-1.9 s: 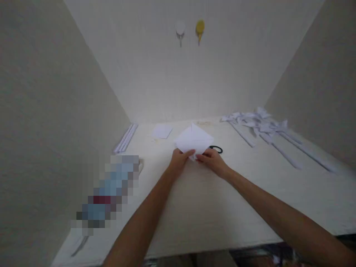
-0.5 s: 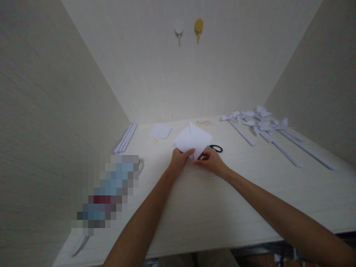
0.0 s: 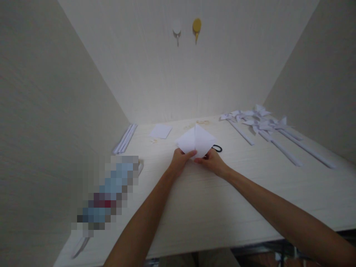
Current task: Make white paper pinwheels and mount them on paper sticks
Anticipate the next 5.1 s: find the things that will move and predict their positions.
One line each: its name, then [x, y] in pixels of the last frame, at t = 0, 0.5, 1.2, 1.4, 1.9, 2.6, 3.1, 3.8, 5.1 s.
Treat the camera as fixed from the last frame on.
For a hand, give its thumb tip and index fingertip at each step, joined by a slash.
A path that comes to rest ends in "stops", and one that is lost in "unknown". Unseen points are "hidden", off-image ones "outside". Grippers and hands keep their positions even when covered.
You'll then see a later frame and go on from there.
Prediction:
white paper pinwheel sheet: [196, 141] [193, 143] [192, 142] [189, 141] [188, 139] [188, 139] [188, 138] [190, 139] [189, 141]
left hand: [197, 152]/[196, 147] [185, 141]/[186, 141] [197, 152]/[197, 146] [196, 150]/[194, 142] [195, 149]/[194, 147] [195, 149]/[190, 139] [195, 149]/[191, 141] [196, 150]/[193, 144] [189, 145]/[186, 139]
right hand: [194, 160]/[193, 156] [193, 161]/[193, 158] [206, 144]/[210, 142] [200, 147]/[204, 144] [193, 155]/[195, 162] [194, 161]/[196, 162] [193, 158]/[196, 162] [193, 158]/[197, 163] [196, 153]/[197, 154]

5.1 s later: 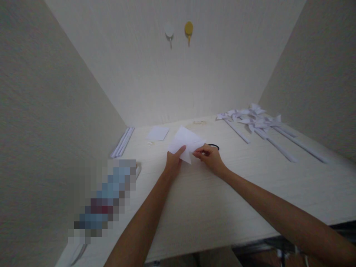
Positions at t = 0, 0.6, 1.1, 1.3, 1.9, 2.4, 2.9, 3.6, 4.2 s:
white paper pinwheel sheet: [186, 142] [188, 144] [189, 145] [190, 144] [190, 144] [193, 145] [192, 153] [192, 155] [184, 148]
left hand: [186, 146]/[183, 140] [190, 147]/[187, 141] [191, 148]/[189, 143] [191, 148]/[189, 144] [192, 149]/[190, 145] [194, 150]/[192, 147] [188, 149]/[190, 152] [193, 158]/[191, 156] [183, 147]/[180, 147]
right hand: [193, 154]/[194, 154] [195, 150]/[196, 153] [195, 150]/[197, 154] [195, 150]/[197, 153] [195, 150]/[198, 153] [197, 150]/[206, 143] unknown

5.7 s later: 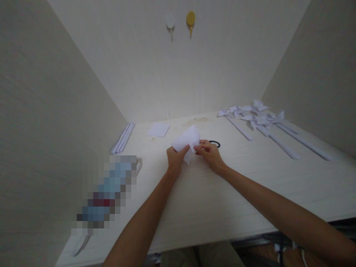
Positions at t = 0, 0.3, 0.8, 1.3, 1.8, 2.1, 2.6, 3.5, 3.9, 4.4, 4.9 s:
white paper pinwheel sheet: [187, 142] [188, 142] [189, 141] [189, 142] [189, 141] [189, 141] [188, 142] [190, 148] [190, 149] [192, 150] [191, 153]
right hand: [194, 148]/[194, 152] [194, 148]/[195, 152] [194, 147]/[200, 153] [194, 147]/[201, 153] [195, 146]/[200, 152] [195, 146]/[200, 152] [193, 150]/[201, 138] [196, 149]/[206, 132] [195, 151]/[208, 130] [197, 149]/[210, 129] [195, 151]/[206, 131]

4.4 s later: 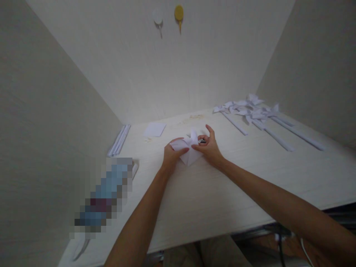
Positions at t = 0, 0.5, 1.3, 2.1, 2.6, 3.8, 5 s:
white paper pinwheel sheet: [189, 148] [188, 151] [189, 152] [180, 145] [184, 144] [187, 144] [189, 150]
left hand: [189, 149]/[183, 139] [187, 150]/[181, 137] [188, 152]/[184, 141] [178, 143]/[172, 136] [184, 144]/[176, 136] [189, 146]/[183, 138] [190, 150]/[182, 137]
right hand: [193, 146]/[206, 126] [191, 149]/[202, 128] [191, 150]/[200, 129] [193, 147]/[190, 144] [191, 146]/[191, 150] [192, 145]/[197, 143] [191, 149]/[200, 131]

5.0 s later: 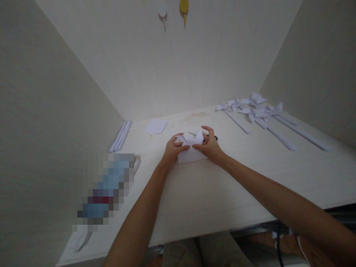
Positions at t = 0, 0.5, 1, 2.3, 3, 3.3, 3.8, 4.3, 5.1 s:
white paper pinwheel sheet: [190, 147] [190, 145] [180, 141] [187, 140] [188, 139] [188, 139] [188, 139] [188, 140] [191, 139]
left hand: [192, 147]/[183, 134] [190, 145]/[179, 133] [179, 138]/[168, 131] [189, 142]/[177, 132] [189, 142]/[180, 133] [190, 142]/[181, 133] [189, 143]/[181, 132] [190, 143]/[181, 132] [193, 145]/[182, 132]
right hand: [193, 146]/[201, 128] [194, 142]/[202, 129] [191, 150]/[186, 136] [190, 143]/[195, 148] [191, 143]/[196, 148] [191, 142]/[196, 147] [191, 142]/[197, 147] [192, 142]/[199, 143] [193, 144]/[202, 132]

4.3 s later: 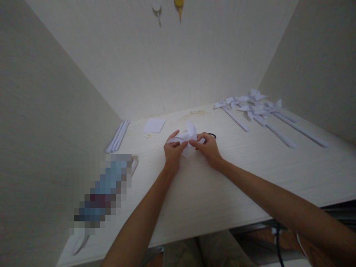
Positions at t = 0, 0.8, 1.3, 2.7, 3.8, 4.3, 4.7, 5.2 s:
white paper pinwheel sheet: [187, 139] [190, 139] [190, 138] [189, 141] [174, 146] [174, 157] [174, 158] [179, 144]
left hand: [189, 142]/[179, 131] [191, 144]/[180, 131] [190, 143]/[178, 132] [189, 146]/[178, 134] [169, 150]/[172, 137] [166, 160]/[172, 143] [167, 161]/[172, 142] [172, 150]/[174, 138]
right hand: [190, 141]/[197, 142] [191, 143]/[200, 131] [192, 143]/[200, 131] [190, 146]/[200, 132] [184, 141]/[188, 139] unknown

